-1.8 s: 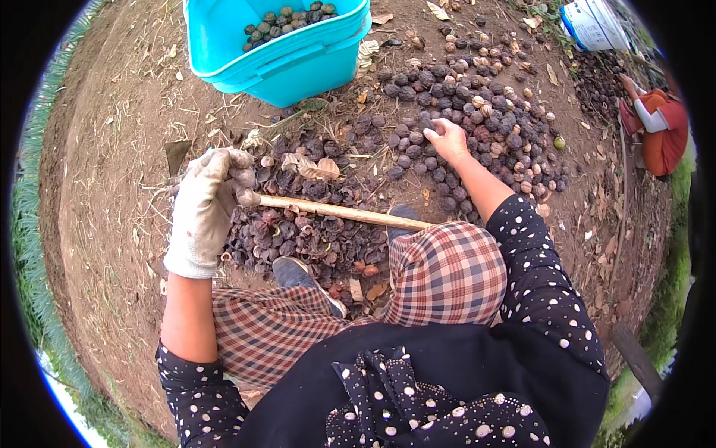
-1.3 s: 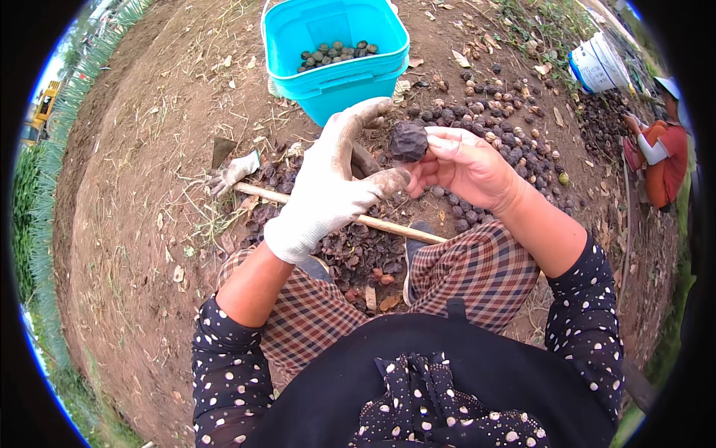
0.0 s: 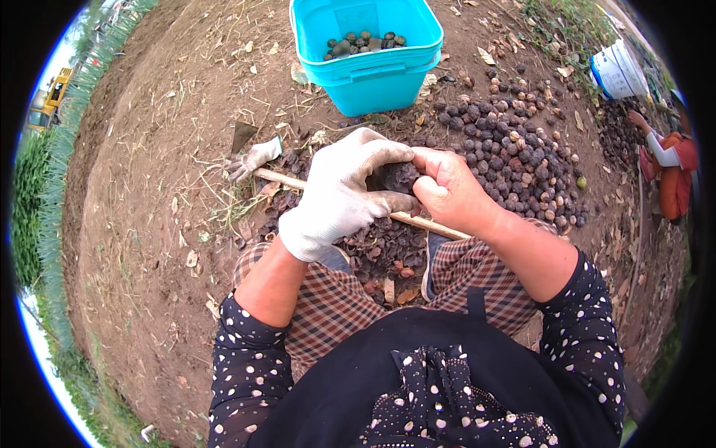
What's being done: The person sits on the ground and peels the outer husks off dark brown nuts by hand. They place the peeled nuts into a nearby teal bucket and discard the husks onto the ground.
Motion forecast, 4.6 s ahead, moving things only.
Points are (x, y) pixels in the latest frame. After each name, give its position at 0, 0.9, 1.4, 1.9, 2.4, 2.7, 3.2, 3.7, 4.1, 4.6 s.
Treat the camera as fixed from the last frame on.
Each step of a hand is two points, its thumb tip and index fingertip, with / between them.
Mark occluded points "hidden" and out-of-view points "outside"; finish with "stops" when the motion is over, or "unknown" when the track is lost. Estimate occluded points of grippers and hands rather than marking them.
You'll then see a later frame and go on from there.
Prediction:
dark brown nut: (398, 177) (395, 175) (396, 180) (399, 177) (387, 166) (386, 170) (398, 176) (380, 157) (398, 177) (399, 181)
left hand: (402, 204)/(406, 153) (403, 201)/(390, 158) (403, 204)/(389, 162) (405, 201)/(404, 160) (385, 175)/(386, 141) (400, 199)/(393, 140) (413, 204)/(408, 156) (392, 164)/(380, 131) (407, 192)/(402, 153) (408, 196)/(406, 159)
right hand: (410, 181)/(390, 172) (416, 183)/(392, 175) (414, 192)/(395, 186) (420, 184)/(402, 175) (418, 178)/(399, 181) (402, 181)/(412, 177) (415, 182)/(414, 177) (402, 182)/(400, 154) (408, 193)/(408, 175) (412, 189)/(411, 178)

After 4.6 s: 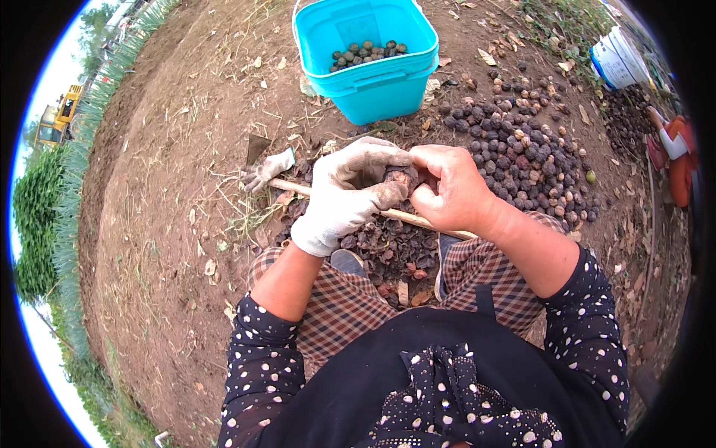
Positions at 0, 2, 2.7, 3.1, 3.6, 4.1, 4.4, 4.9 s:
dark brown nut: (399, 179) (389, 174) (348, 134) (377, 150) (390, 54) hidden hidden hidden
left hand: (407, 192)/(405, 158) (396, 186)/(390, 151) (324, 124)/(362, 126) (354, 131)/(382, 146) (349, 121)/(365, 125) (322, 128)/(344, 133) (336, 126)/(350, 132) (352, 129)/(359, 139)
right hand: (413, 187)/(412, 177) (409, 160)/(414, 157) (409, 182)/(411, 177) (406, 158)/(398, 146) (399, 64)/(397, 61) (462, 162)/(459, 150) (439, 156)/(432, 137) (413, 169)/(407, 159)

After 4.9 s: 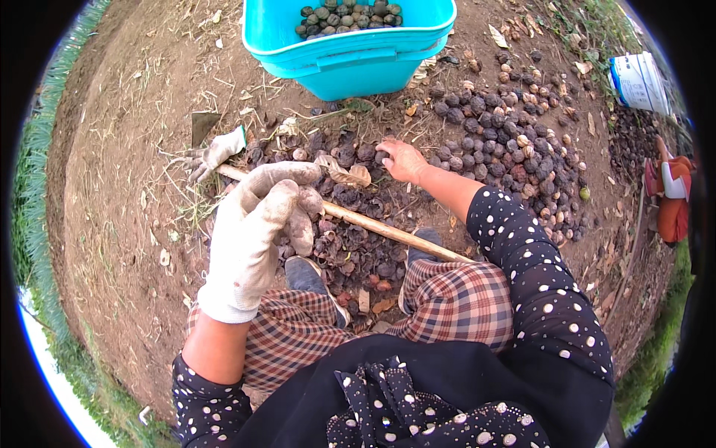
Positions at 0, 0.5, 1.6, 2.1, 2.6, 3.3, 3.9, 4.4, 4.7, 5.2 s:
dark brown nut: (381, 158) hidden (374, 247) (357, 256) (350, 264) (338, 262) (330, 252) (335, 255) (329, 259) (337, 268)
left hand: (286, 177)/(304, 171) (281, 181)/(301, 173) (365, 263)/(367, 214) (356, 283)/(358, 232) (348, 286)/(356, 236) (336, 296)/(345, 230) (328, 295)/(321, 211) (313, 295)/(334, 222) (299, 279)/(326, 211) (315, 291)/(341, 210)
right hand: (385, 160)/(380, 147) (420, 124)/(413, 98) (388, 277)/(391, 229) (389, 262)/(379, 252) (371, 279)/(392, 278) (394, 248)/(410, 262) (352, 264)/(354, 236) (378, 252)/(368, 241) (369, 268)/(361, 243) (382, 259)/(379, 261)

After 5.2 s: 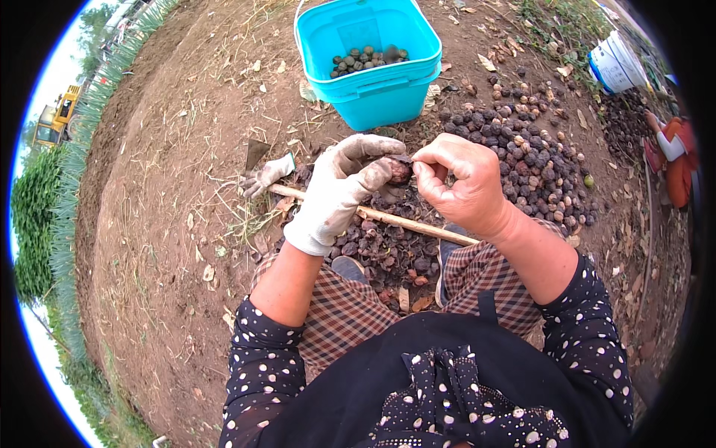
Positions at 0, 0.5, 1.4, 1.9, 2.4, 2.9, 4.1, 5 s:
dark brown nut: (396, 170) (394, 174) (386, 173) (396, 177) (372, 141) (401, 160) (376, 39) hidden
left hand: (388, 164)/(394, 142) (405, 179)/(390, 150) (403, 186)/(392, 152) (407, 188)/(397, 148) (368, 163)/(381, 123) (373, 160)/(398, 156) (352, 180)/(354, 168) (368, 212)/(364, 199)
right hand: (422, 166)/(420, 162) (429, 154)/(433, 152) (405, 186)/(404, 165) (416, 171)/(421, 167) (427, 147)/(432, 145) (408, 175)/(399, 145) (398, 38)/(389, 45) (471, 194)/(469, 181)

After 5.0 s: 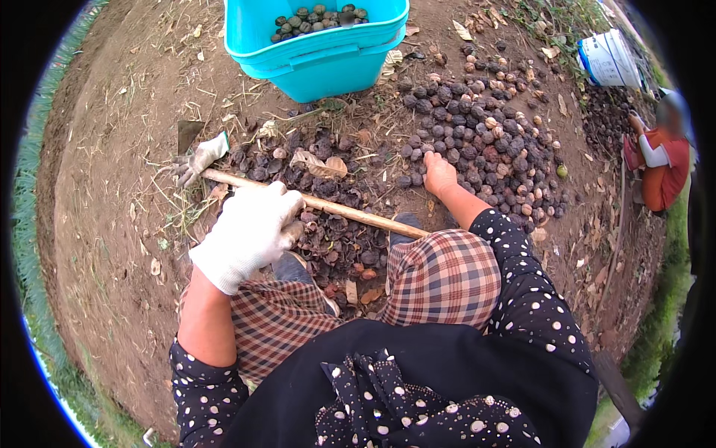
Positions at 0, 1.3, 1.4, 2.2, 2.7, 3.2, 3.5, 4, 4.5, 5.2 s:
dark brown nut: hidden (327, 217) (314, 203) (322, 214) (313, 186) (317, 193) (315, 193) (320, 187) (313, 214) (298, 195)
left hand: (295, 224)/(288, 209) (335, 243)/(324, 187) (329, 235)/(318, 174) (324, 246)/(326, 186) (312, 206)/(292, 155) (306, 218)/(299, 156) (334, 222)/(304, 160) (323, 207)/(310, 160) (316, 230)/(312, 186) (299, 216)/(295, 163)
right hand: (427, 175)/(426, 161) (355, 220)/(339, 208) (350, 225)/(328, 214) (348, 219)/(337, 211) (349, 203)/(346, 201) (332, 211)/(316, 168) (337, 216)/(310, 190) (341, 199)/(322, 179) (344, 214)/(323, 203) (323, 225)/(319, 212)

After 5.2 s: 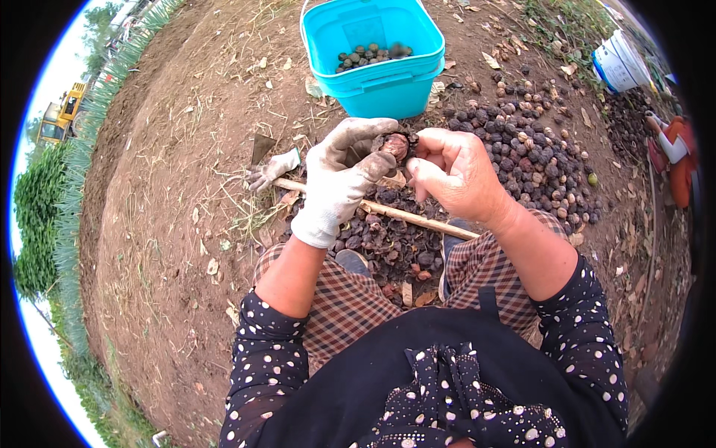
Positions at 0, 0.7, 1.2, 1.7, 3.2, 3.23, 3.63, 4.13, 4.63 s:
dark brown nut: (393, 147) (377, 142) (391, 151) (387, 151) (395, 157) (395, 156) (392, 157) (394, 158) (392, 169)
left hand: (395, 155)/(390, 128) (355, 132)/(385, 125) (373, 144)/(398, 131) (383, 148)/(387, 127) (369, 157)/(378, 141) (374, 157)/(380, 140) (392, 155)/(386, 140) (377, 137)/(372, 135) (377, 169)/(380, 153)
right hand: (408, 168)/(404, 164) (416, 171)/(413, 165) (410, 158)/(406, 161) (422, 149)/(429, 139) (403, 153)/(399, 131) (404, 153)/(400, 133) (396, 167)/(401, 139) (399, 170)/(399, 138) (399, 183)/(392, 155)

